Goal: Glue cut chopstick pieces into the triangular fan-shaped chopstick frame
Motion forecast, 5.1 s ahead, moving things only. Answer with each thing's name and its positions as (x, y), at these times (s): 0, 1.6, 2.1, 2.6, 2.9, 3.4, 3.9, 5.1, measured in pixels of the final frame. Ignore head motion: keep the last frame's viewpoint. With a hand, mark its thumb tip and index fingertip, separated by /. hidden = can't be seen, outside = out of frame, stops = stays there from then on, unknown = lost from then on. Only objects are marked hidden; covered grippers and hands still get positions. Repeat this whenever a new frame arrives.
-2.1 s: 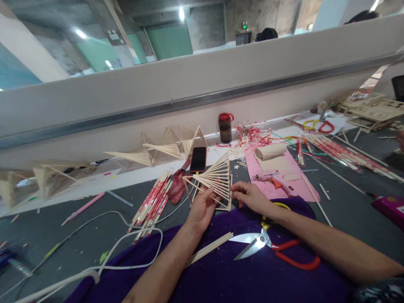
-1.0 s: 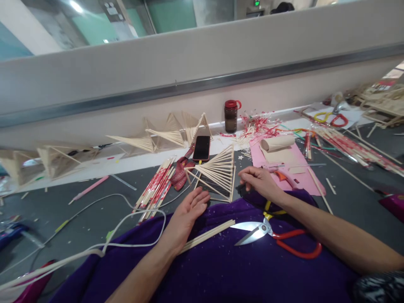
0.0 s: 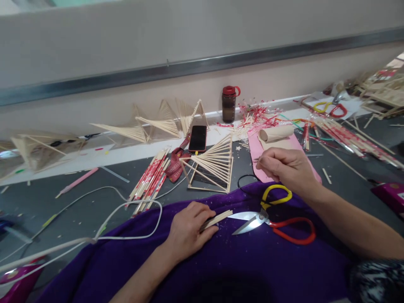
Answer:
right hand: (261, 160)/(262, 171) (239, 261)/(238, 256) (244, 242)/(237, 222) (244, 244)/(236, 224) (246, 241)/(235, 227) (246, 241)/(236, 231) stops

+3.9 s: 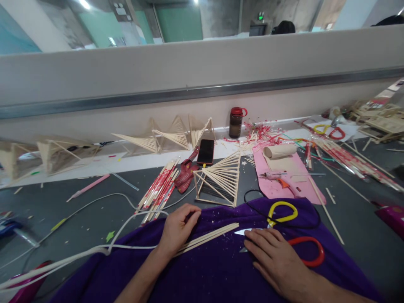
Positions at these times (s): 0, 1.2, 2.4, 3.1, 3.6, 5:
smartphone in red case with lanyard: (206, 151) hidden (196, 150) (182, 176) (186, 189) (189, 196)
white charging cable with yellow plug: (186, 195) (186, 195) (168, 209) (191, 245) (196, 254) (223, 261)
right hand: (255, 257)/(244, 246) (254, 257)/(244, 246) (255, 258)/(244, 248) (237, 263)/(223, 246) (208, 218)/(206, 225) (211, 216)/(210, 220)

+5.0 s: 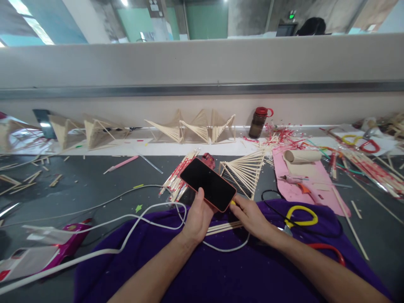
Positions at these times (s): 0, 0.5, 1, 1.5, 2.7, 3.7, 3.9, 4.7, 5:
smartphone in red case with lanyard: (208, 184) (208, 186) (209, 186) (209, 187) (210, 193) (212, 196) (214, 197) (262, 193) (394, 155)
white charging cable with yellow plug: (237, 247) (233, 248) (242, 251) (243, 250) (248, 251) (239, 256) stops
left hand: (202, 187)/(213, 180) (207, 191)/(209, 180) (206, 191)/(209, 180) (203, 189)/(214, 181) (196, 185)/(207, 185) (197, 186)/(210, 186) unknown
right hand: (231, 204)/(228, 208) (232, 204)/(229, 206) (232, 206)/(228, 208) (233, 206)/(232, 211) (233, 207)/(234, 213) (225, 217)/(220, 219) (224, 220)/(223, 221) (295, 215)/(280, 214) (402, 188)/(390, 191)

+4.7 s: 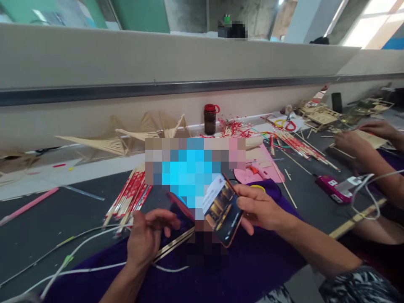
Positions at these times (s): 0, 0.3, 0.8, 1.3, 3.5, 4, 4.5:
smartphone in red case with lanyard: (205, 194) (294, 134) (304, 130) (316, 126) stops
right hand: (236, 203)/(228, 206) (300, 156)/(296, 160) unknown

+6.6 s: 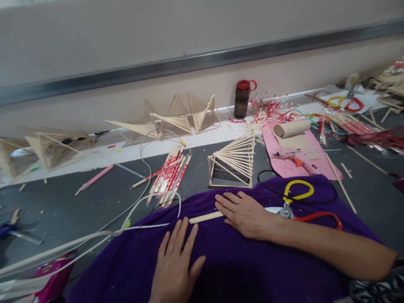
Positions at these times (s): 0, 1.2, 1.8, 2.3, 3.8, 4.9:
small bunch of bare chopsticks: (213, 215) (233, 230) (236, 228) (231, 245) stops
single bare chopstick: hidden hidden (223, 233) (206, 217) (235, 159) (231, 168)
left hand: (195, 252)/(197, 227) (224, 226)/(225, 213) (208, 202)/(210, 203) (190, 198)/(188, 194) (208, 156)/(207, 148) (214, 156)/(211, 148)
right hand: (224, 220)/(215, 206) (229, 231)/(229, 237) (226, 223)/(231, 234) (235, 232)/(231, 234) (265, 175)/(258, 175) (264, 180)/(258, 181)

